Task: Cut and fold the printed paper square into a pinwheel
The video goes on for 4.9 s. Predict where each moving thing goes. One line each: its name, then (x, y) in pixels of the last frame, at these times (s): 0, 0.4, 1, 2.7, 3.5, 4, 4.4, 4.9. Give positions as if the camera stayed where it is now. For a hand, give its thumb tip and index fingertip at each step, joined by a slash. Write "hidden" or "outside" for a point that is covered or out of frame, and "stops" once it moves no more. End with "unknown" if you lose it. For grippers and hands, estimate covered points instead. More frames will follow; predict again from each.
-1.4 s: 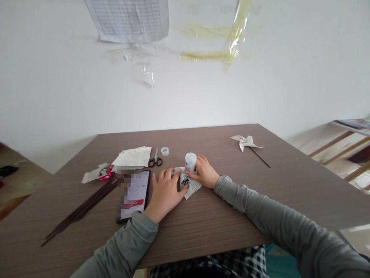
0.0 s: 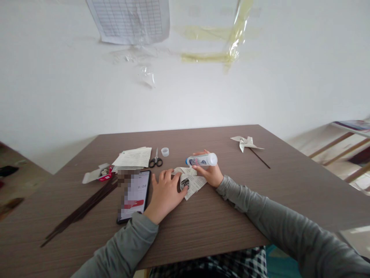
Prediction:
white glue bottle with blue top: (202, 161) (201, 159) (204, 152) (173, 144) stops
printed paper pinwheel without a stick: (188, 181) (188, 180) (189, 181) (181, 179) (183, 176) stops
left hand: (183, 185)/(181, 175) (182, 186)/(179, 177) (181, 187)/(180, 177) (174, 185)/(172, 176) (179, 182)/(175, 176) stops
right hand: (190, 165)/(190, 159) (204, 161)/(194, 149) (204, 156)/(197, 150) (178, 152)/(167, 145) (187, 188)/(187, 186) (188, 191)/(188, 185) (189, 188)/(187, 184) (192, 180)/(190, 183)

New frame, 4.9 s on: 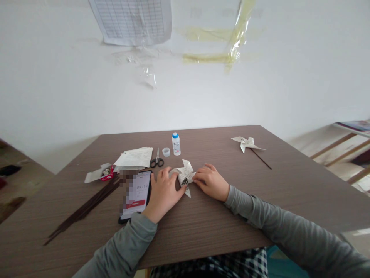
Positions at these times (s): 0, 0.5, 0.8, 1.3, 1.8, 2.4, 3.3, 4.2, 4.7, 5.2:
left hand: (181, 185)/(178, 177) (182, 186)/(180, 173) (183, 185)/(184, 170) (185, 186)/(188, 176) stops
right hand: (194, 180)/(192, 183) (194, 177)/(192, 175) (195, 176)/(191, 178) (194, 175)/(191, 178) (195, 180)/(192, 179) stops

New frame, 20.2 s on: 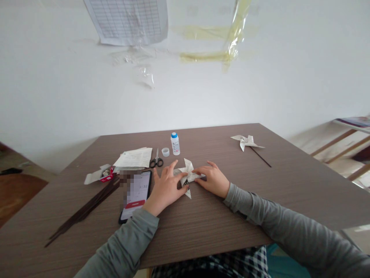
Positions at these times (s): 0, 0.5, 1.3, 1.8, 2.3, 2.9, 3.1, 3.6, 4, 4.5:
left hand: (185, 186)/(187, 176) (185, 186)/(187, 179) (183, 184)/(185, 174) (180, 180)/(183, 170) (143, 163)/(144, 158) (112, 169)/(108, 175) (114, 169)/(109, 176) (111, 169)/(109, 176) (116, 166)/(110, 174) (115, 167)/(108, 176)

